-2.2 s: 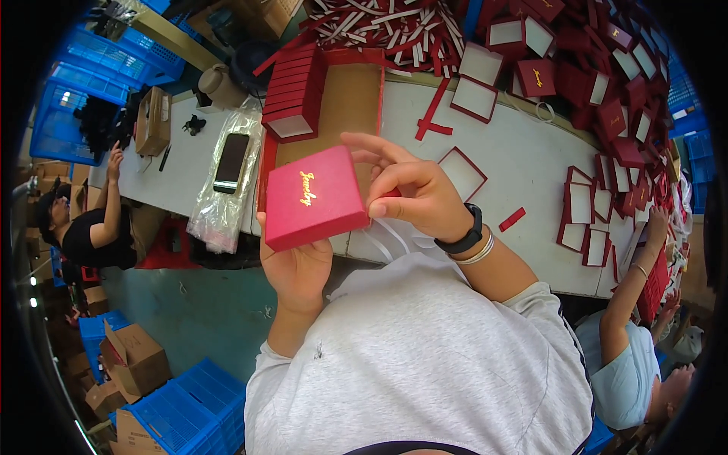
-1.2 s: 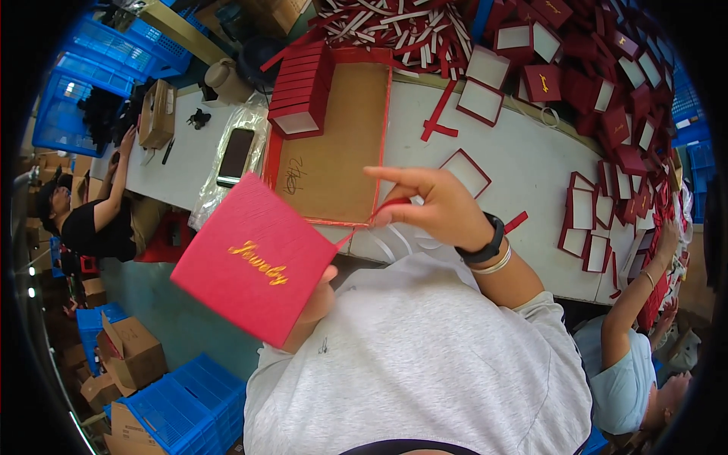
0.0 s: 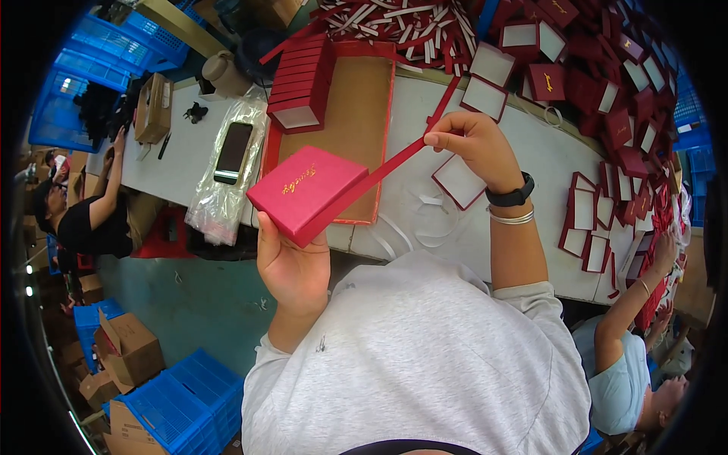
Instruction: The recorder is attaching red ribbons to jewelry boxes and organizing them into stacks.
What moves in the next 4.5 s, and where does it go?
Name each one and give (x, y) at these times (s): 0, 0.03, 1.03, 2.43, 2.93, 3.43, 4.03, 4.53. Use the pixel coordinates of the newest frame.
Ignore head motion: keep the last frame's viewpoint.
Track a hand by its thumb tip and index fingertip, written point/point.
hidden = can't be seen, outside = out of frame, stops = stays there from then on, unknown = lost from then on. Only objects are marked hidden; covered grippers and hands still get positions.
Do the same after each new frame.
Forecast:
red jewelry box lid: (308, 192) (308, 192) (313, 182) (342, 195) (340, 167) (332, 192) (335, 184) (342, 190)
red ribbon strip: (378, 174) (378, 174) (378, 173) (396, 153) (380, 162) (386, 201) (375, 204) (377, 201)
left hand: (253, 218)/(270, 192) (253, 218)/(271, 191) (261, 198)/(274, 176) (290, 190)/(321, 173) (291, 198)/(329, 163) (290, 244)/(308, 191) (281, 215)/(310, 181) (279, 219)/(316, 185)
right hand: (428, 138)/(432, 143) (427, 138)/(431, 143) (441, 142)/(445, 146) (390, 153)/(392, 157) (394, 152)/(395, 149) (406, 192)/(404, 184) (412, 193)/(414, 184) (404, 188)/(406, 184)

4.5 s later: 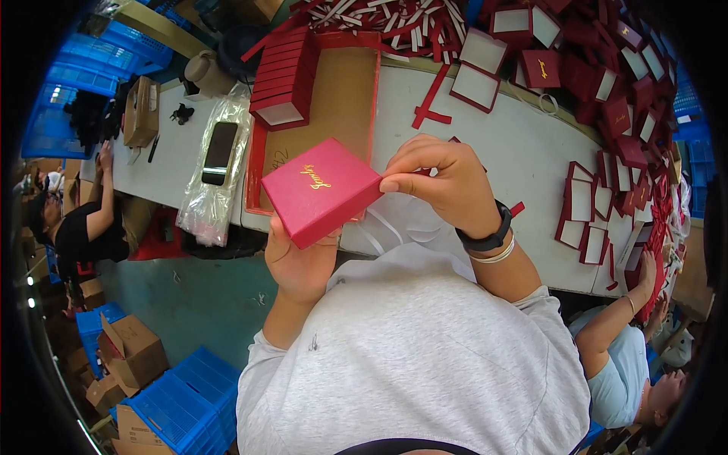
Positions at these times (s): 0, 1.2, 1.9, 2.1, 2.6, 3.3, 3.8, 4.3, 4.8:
red jewelry box lid: (322, 191) (319, 204) (326, 206) (326, 208) (328, 209) (327, 213) (292, 228) (247, 219) (279, 126)
red ribbon strip: (358, 201) (371, 242) (377, 213) (374, 214) hidden hidden hidden hidden hidden
left hand: (259, 223)/(295, 187) (240, 214)/(304, 167) (248, 211)/(323, 169) (245, 213)/(317, 166) (278, 218)/(323, 176) (285, 212)/(325, 179) (258, 210)/(285, 188) (245, 214)/(255, 202) (234, 222)/(245, 218)
right hand: (386, 186)/(389, 182) (384, 258)/(394, 228) (379, 225)/(395, 208) (378, 215)/(384, 170) (360, 274)/(349, 146) (359, 248)/(334, 161) (340, 254)/(306, 235) (308, 213)/(278, 197) (314, 114)/(312, 102)

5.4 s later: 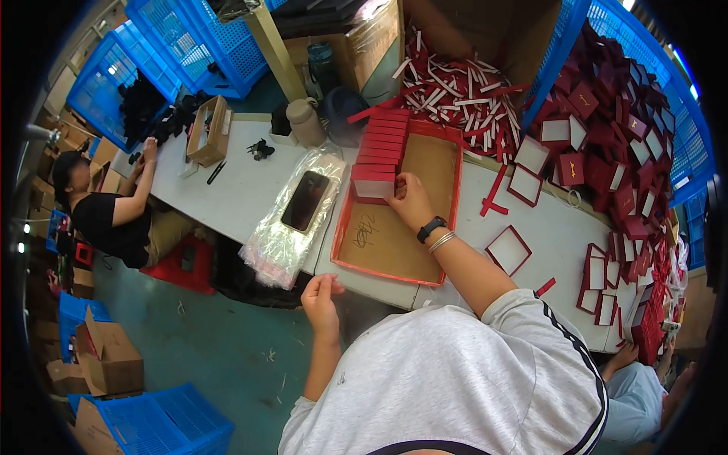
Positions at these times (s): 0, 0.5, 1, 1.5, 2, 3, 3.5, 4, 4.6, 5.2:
red jewelry box lid: (524, 185) (524, 185) (524, 185) (524, 185) (530, 189) (468, 228) (451, 272) (452, 285) (432, 258) (453, 232)
red ribbon strip: hidden hidden hidden hidden hidden hidden hidden hidden (484, 141) (505, 203)
left hand: (326, 274)/(334, 274) (366, 187)/(349, 176) (362, 174)/(355, 168) (358, 173)/(350, 171) (338, 190)/(333, 183) (461, 262)/(444, 226) (469, 279)/(457, 262) (428, 269)/(441, 268) (406, 270)/(415, 246) (463, 260)/(471, 253)
right hand: (390, 197)/(400, 180) (390, 209)/(395, 195) (383, 215)/(393, 191) (387, 214)/(395, 194) (500, 179)/(507, 164) (494, 229)/(483, 222) (473, 264)/(460, 258) (473, 156)/(473, 157) (488, 146)/(487, 149) (516, 231)/(515, 236)

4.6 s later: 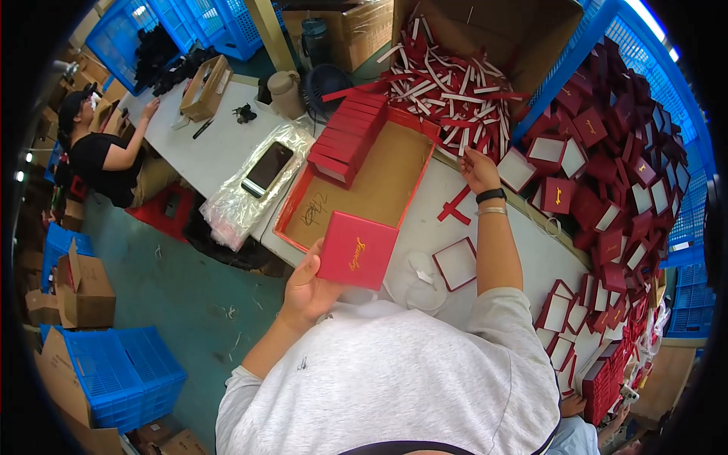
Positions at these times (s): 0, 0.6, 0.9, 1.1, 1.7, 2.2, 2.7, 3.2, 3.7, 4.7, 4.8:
red jewelry box lid: (357, 250) (393, 228) (408, 245) (407, 246) (369, 245) (351, 243) (351, 257) (327, 250) (302, 159) (348, 198) (361, 193)
red ribbon strip: (464, 142) (459, 211) (435, 224) (436, 234) (410, 246) (405, 243) (390, 262) (388, 294) (347, 262) (497, 344) (434, 310)
white-backed red ribbon strip: hidden (460, 173) (443, 188) (444, 190) (430, 212) stops
left hand: (320, 255)/(340, 234) (390, 260)/(400, 254) (415, 270)/(420, 261) (415, 275)/(416, 263) (376, 281)/(375, 272) (362, 273)/(361, 264) (355, 292)/(354, 283) (332, 280)/(330, 275) (310, 187)/(308, 177) (301, 227)/(294, 177) (328, 224)/(327, 184)
right hand: (468, 148)/(466, 151) (463, 244)/(461, 249) (440, 261)/(450, 249) (433, 261)/(444, 252) (386, 284)/(391, 280) (380, 275)/(379, 266) (365, 293)/(370, 286) (484, 316)/(477, 321) (437, 439)/(438, 440) (573, 372)/(571, 338) (487, 335)/(489, 314)

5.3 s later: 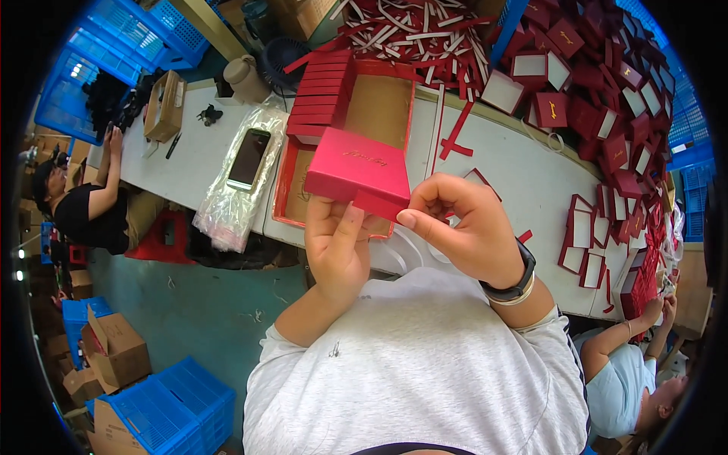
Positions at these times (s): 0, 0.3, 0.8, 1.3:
red jewelry box lid: (358, 171) (350, 174) (347, 178) (341, 195)
red ribbon strip: (384, 208) (378, 207) (375, 207) (371, 215)
left hand: (352, 208)/(349, 171) (337, 213)/(337, 178) (334, 214)/(334, 177) (345, 236)/(331, 185)

